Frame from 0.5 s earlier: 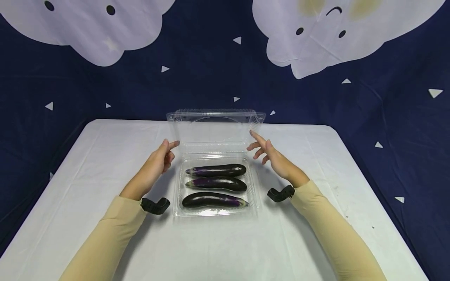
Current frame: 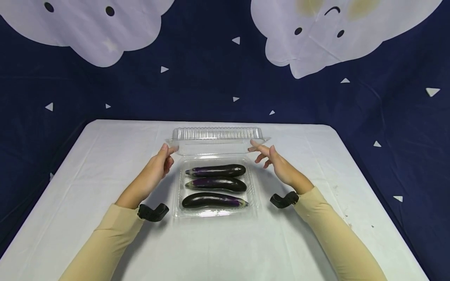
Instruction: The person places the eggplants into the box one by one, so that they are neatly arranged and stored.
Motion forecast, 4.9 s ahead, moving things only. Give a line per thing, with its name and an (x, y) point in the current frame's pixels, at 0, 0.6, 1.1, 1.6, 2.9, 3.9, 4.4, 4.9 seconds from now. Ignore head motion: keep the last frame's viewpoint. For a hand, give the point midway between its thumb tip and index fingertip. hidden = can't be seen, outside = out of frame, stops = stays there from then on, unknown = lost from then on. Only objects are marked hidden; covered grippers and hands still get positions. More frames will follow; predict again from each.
clear plastic clamshell box: (216, 173) (217, 181) (217, 184) (217, 185) (216, 185) (217, 180) (216, 175) (216, 174)
left hand: (173, 147) (175, 156) (177, 169) (178, 181) (177, 198) (179, 193) (179, 186) (180, 186)
right hand: (261, 143) (261, 154) (261, 163) (262, 171) (261, 186) (257, 185) (256, 181) (255, 180)

